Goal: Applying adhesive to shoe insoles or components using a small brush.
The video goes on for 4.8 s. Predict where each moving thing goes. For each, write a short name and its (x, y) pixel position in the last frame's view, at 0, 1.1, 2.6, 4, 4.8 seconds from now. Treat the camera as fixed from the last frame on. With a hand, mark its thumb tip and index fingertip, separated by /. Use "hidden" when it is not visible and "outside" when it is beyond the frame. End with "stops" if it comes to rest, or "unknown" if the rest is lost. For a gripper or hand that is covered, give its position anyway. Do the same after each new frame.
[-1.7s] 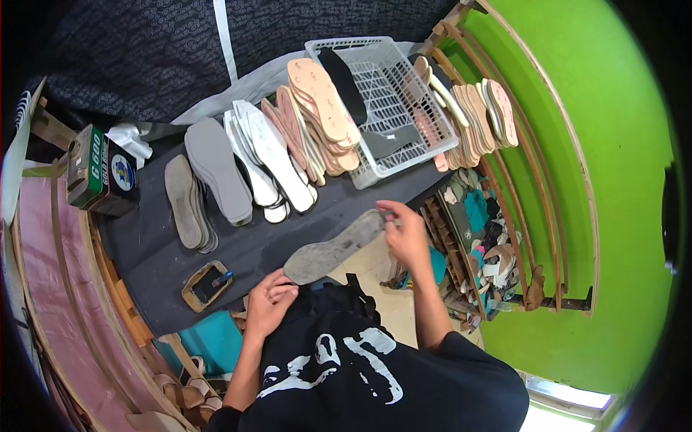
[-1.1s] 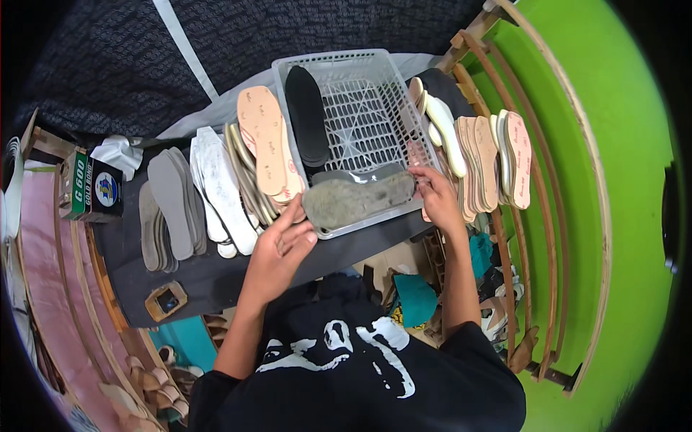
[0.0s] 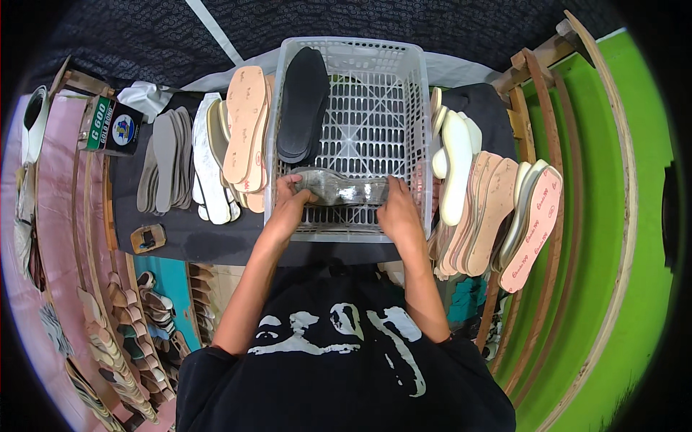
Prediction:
grey-brown insole: (342, 190) (315, 203) stops
grey-brown insole: (145, 178) (145, 178) (136, 184) (201, 244) (202, 244)
left hand: (309, 196)/(298, 177) (208, 254)/(207, 244) (125, 194)/(144, 179) (172, 255)/(170, 245) (160, 248)/(146, 223)
right hand: (390, 206)/(393, 178) (222, 256)/(211, 241) (152, 205)/(159, 188) (209, 242)/(206, 227) (148, 238)/(150, 232)

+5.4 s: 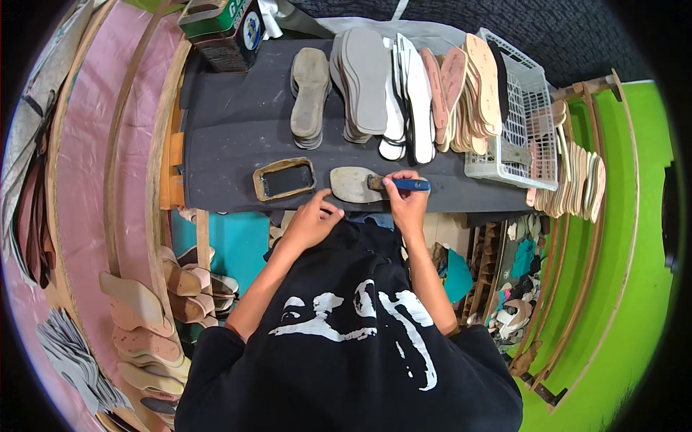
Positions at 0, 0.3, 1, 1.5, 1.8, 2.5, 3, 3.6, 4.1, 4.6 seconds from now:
small blue-handled brush: (400, 185) (416, 185) (392, 179) (371, 183) (370, 186) (388, 167) (357, 181) (384, 176) (390, 184) (399, 190)
left hand: (340, 214)/(329, 193) (347, 195)/(348, 196) (347, 193)/(350, 194) (348, 193)/(350, 193) (350, 193)/(351, 195) (350, 192)/(351, 196) (348, 201)/(352, 195) stops
right hand: (386, 178)/(393, 178) (403, 179)/(408, 181) (379, 175)/(386, 179) (369, 186)/(373, 181) (371, 178)/(377, 180) (373, 166)/(380, 168) (354, 173)/(359, 175) (371, 174)/(377, 175) (373, 180)/(379, 185) (382, 183)/(388, 187)

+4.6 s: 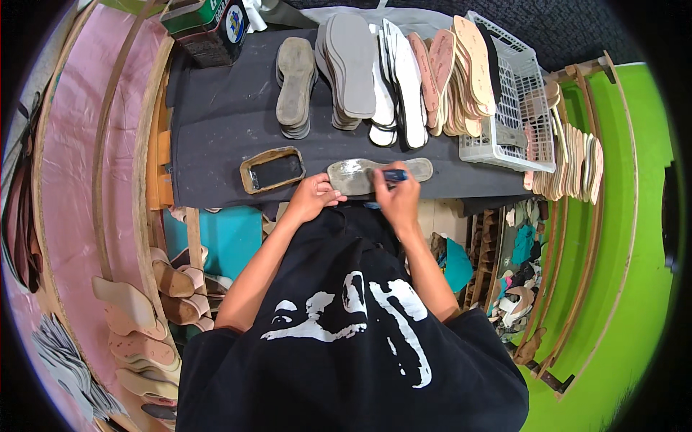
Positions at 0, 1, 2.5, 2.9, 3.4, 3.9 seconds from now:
small blue-handled brush: (393, 176) (404, 185) (436, 173) (437, 164) (431, 158) (436, 153)
left hand: (338, 193)/(341, 182) (331, 171)/(340, 181) stops
right hand: (375, 170)/(382, 174) (384, 180)/(390, 184) (425, 167)/(431, 168) (422, 158)/(427, 162) (420, 153)/(425, 156) (423, 150)/(429, 152)

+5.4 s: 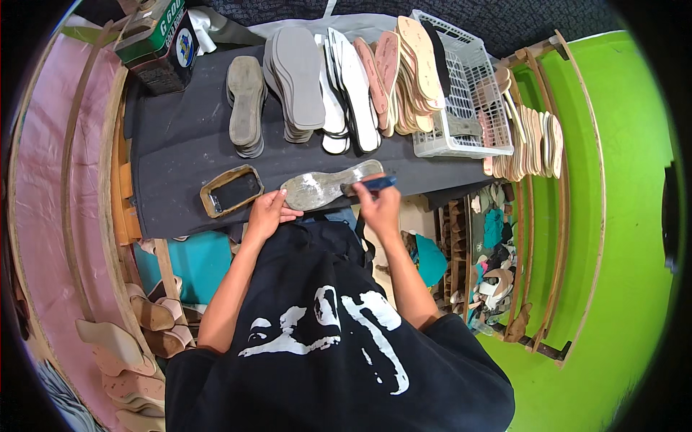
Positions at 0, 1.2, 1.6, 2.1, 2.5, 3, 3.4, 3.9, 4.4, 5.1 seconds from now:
small blue-handled brush: (370, 186) (327, 177) (306, 174) (306, 175) (318, 188) (321, 197) (326, 199) (341, 207) (351, 207) (386, 184)
right hand: (361, 182)/(367, 182) (313, 180)/(318, 178) (294, 178)/(300, 176) (295, 180)/(300, 177) (304, 193)/(310, 190) (307, 201)/(313, 196) (310, 206)/(314, 201) (326, 210)/(332, 206) (335, 207)/(341, 204) (373, 181)/(379, 182)

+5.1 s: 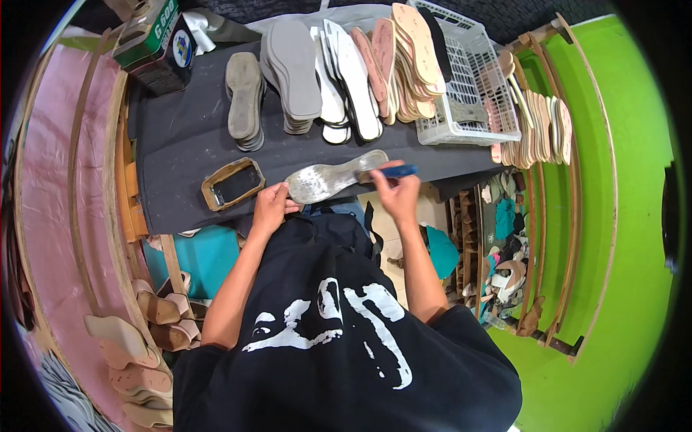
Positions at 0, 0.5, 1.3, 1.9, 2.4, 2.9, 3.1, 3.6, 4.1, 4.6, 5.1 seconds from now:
small blue-handled brush: (389, 173) (404, 161) (401, 150) (401, 155) (353, 174) (324, 197) (394, 156) (398, 158) (371, 175) (389, 165) (335, 180)
right hand: (376, 170)/(383, 170) (390, 155)/(395, 158) (386, 148)/(391, 149) (385, 152)/(390, 156) (347, 171)/(350, 171) (339, 189)/(337, 180) (377, 156)/(383, 159) (382, 162)/(387, 160) (369, 168)/(376, 168) (376, 163)/(382, 164) (325, 183)/(330, 178)

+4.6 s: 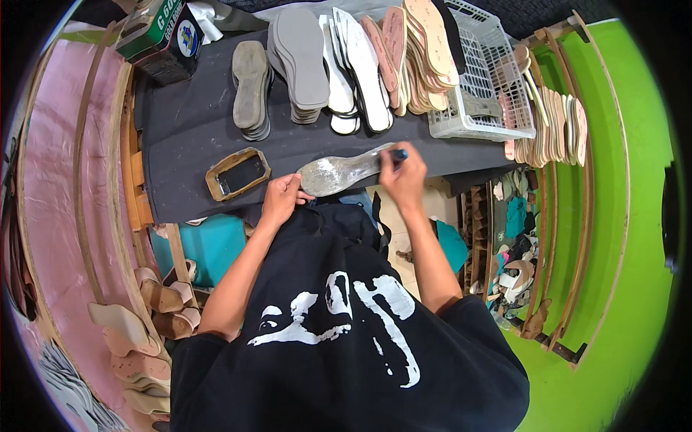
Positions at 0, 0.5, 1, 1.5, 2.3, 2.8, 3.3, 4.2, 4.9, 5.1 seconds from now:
grey-brown insole: (350, 170) (350, 169) (350, 168) (347, 169) (342, 170) (338, 171) (338, 171) (408, 161) (506, 107) (506, 93)
small blue-handled brush: (397, 157) (340, 171) (333, 178) (329, 174) (419, 163) (271, 164) (257, 165) stops
left hand: (298, 172)/(309, 178) (299, 173)/(310, 180) (300, 173)/(312, 180) (297, 174)/(309, 180) (298, 176)/(309, 180) (247, 199)/(257, 191) (264, 198)/(276, 194) (342, 197)/(334, 166) (473, 128)/(460, 86) (477, 109)/(461, 68)
right hand: (383, 154)/(390, 156) (331, 174)/(336, 169) (333, 177)/(334, 171) (325, 165)/(332, 166) (407, 158)/(412, 162) (264, 166)/(271, 157) (308, 164)/(309, 138) (464, 167)/(473, 136) (531, 135)/(532, 115) (514, 122)/(511, 101)

